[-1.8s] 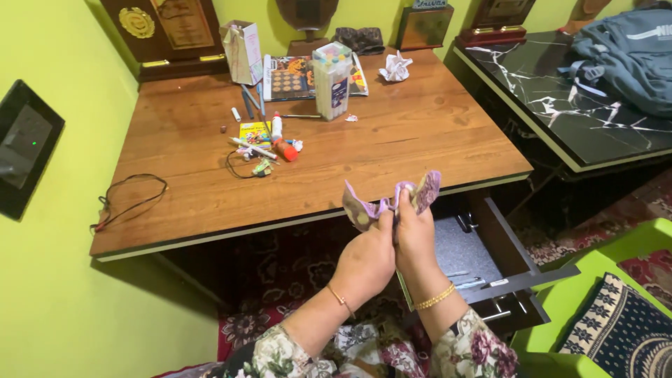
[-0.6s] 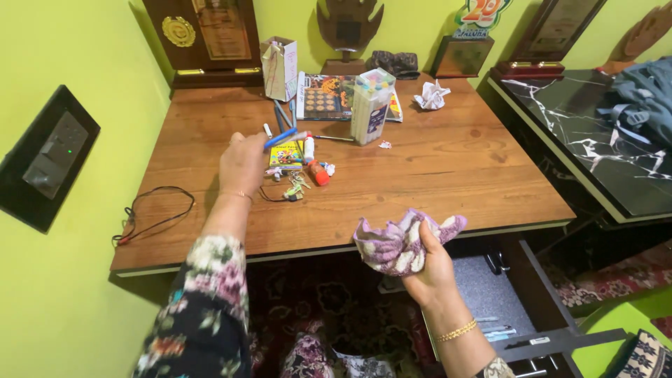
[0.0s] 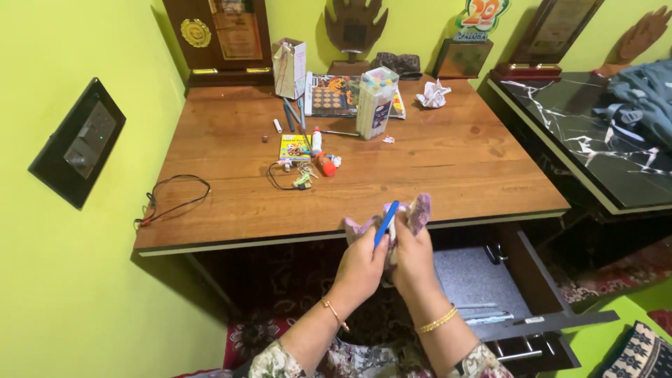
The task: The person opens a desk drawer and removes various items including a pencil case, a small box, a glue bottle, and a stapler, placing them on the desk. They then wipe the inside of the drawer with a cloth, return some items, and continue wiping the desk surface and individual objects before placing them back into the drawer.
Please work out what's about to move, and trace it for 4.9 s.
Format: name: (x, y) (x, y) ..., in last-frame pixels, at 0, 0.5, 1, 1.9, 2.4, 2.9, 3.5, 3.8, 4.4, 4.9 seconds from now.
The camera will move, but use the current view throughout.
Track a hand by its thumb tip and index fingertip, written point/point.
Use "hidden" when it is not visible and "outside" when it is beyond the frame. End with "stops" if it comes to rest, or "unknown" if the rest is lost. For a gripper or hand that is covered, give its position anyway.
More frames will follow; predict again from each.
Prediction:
purple and white cloth: (404, 220) (446, 190) (394, 207) (433, 205) (475, 226) (557, 244) (528, 268) (513, 269) (460, 225) (356, 199)
blue pen and pink-white pen bunch: (386, 223) (326, 174) (311, 130) (414, 214) (449, 247) (491, 281) (474, 242) (474, 274) (486, 267) (498, 259)
left hand: (387, 237)/(386, 233) (328, 192)/(330, 191) (316, 146)/(304, 145) (416, 228)/(413, 240) (450, 256)/(442, 269) (475, 292)/(465, 294) (468, 257)/(464, 257) (473, 253)/(463, 252) (409, 188)/(411, 190) (297, 116)/(286, 116)
right hand: (402, 213)/(391, 209) (472, 176)/(454, 171) (396, 204)/(386, 204) (434, 195)/(426, 190) (489, 210)/(473, 205) (603, 233)/(578, 224) (529, 277)/(533, 257) (512, 276)/(516, 265) (460, 232)/(458, 214) (368, 203)/(370, 190)

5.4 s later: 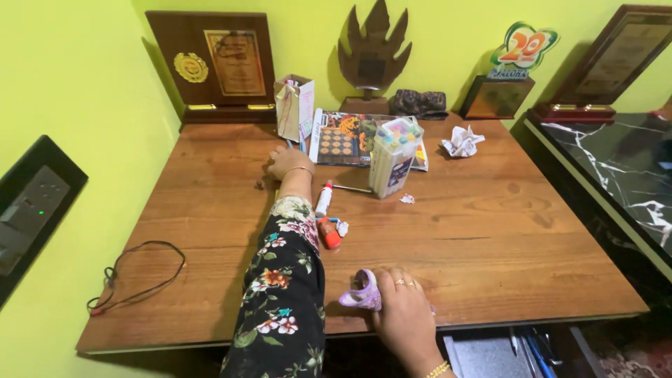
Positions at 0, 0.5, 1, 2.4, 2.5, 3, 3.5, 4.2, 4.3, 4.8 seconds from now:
purple and white cloth: (362, 293) (362, 290) (361, 291) (564, 334) (537, 334) (494, 348) (480, 348) (479, 360) (476, 355) (494, 357)
bunch of blue-grey pens and pencils: (295, 145) (292, 150) (296, 128) outside (391, 362) (430, 377) outside outside outside outside
left hand: (304, 158)/(290, 154) (297, 159)/(287, 159) (300, 142)/(293, 137) outside (407, 376)/(399, 371) (444, 376)/(434, 375) outside outside outside/(412, 377) (380, 357)/outside
right hand: (372, 299)/(376, 272) (375, 298)/(377, 269) (379, 301)/(380, 280) (604, 307)/(582, 301) (557, 309)/(542, 303) (509, 335)/(474, 313) (475, 337)/(471, 322) (457, 346)/(435, 336) (453, 348)/(429, 337) (506, 332)/(496, 319)

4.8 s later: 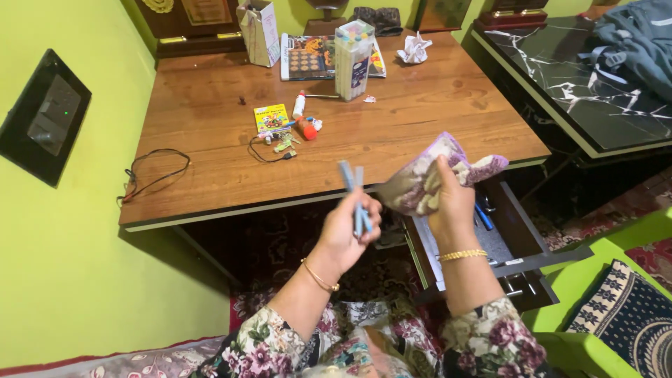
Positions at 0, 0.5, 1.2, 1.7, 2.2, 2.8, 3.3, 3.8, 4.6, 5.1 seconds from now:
purple and white cloth: (433, 178) (376, 211) (397, 220) (390, 223) (381, 229) (397, 211) (395, 216) (430, 208) (556, 227) (492, 231)
bunch of blue-grey pens and pencils: (356, 200) (332, 198) (304, 184) (320, 187) (331, 185) (316, 196) (329, 182) (422, 201) (445, 214) (450, 204)
left hand: (355, 191)/(362, 206) (329, 188)/(340, 201) (314, 181)/(315, 177) (334, 186)/(337, 180) (349, 190)/(357, 194) (321, 191)/(330, 190) (346, 192)/(358, 194) (409, 220)/(414, 236) (448, 223)/(452, 227) (448, 204)/(445, 205)
right hand: (438, 157)/(434, 155) (357, 224)/(357, 212) (392, 209)/(390, 201) (382, 210)/(377, 205) (372, 218)/(368, 209) (393, 206)/(389, 194) (412, 197)/(387, 191) (408, 203)/(407, 205) (543, 211)/(553, 213) (490, 236)/(500, 228)

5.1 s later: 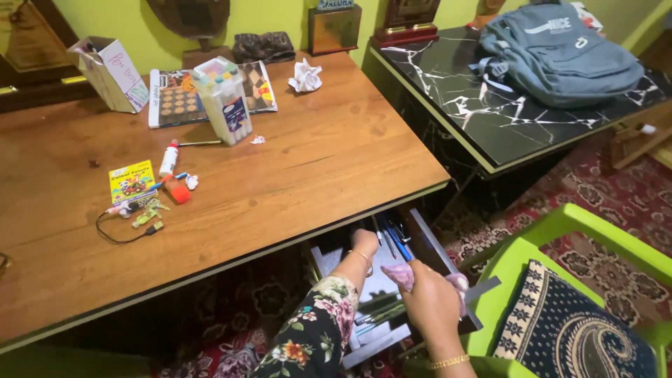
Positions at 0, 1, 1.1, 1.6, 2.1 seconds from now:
purple and white cloth: (403, 276) (402, 269) (404, 269) (437, 280) (332, 294)
bunch of blue-grey pens and pencils: (376, 228) (364, 235) (364, 235) (364, 235) hidden
small orange and brown sharpener: (177, 190) hidden hidden (216, 209) (294, 363)
left hand: (373, 230)/(371, 230) (191, 177)/(153, 158) (195, 185)/(158, 160) (242, 227)/(209, 184) outside/(292, 336)
right hand: (401, 282)/(410, 271) (399, 276)/(411, 267) (402, 278)/(412, 267) (457, 267)/(436, 254) (325, 287)/(301, 262)

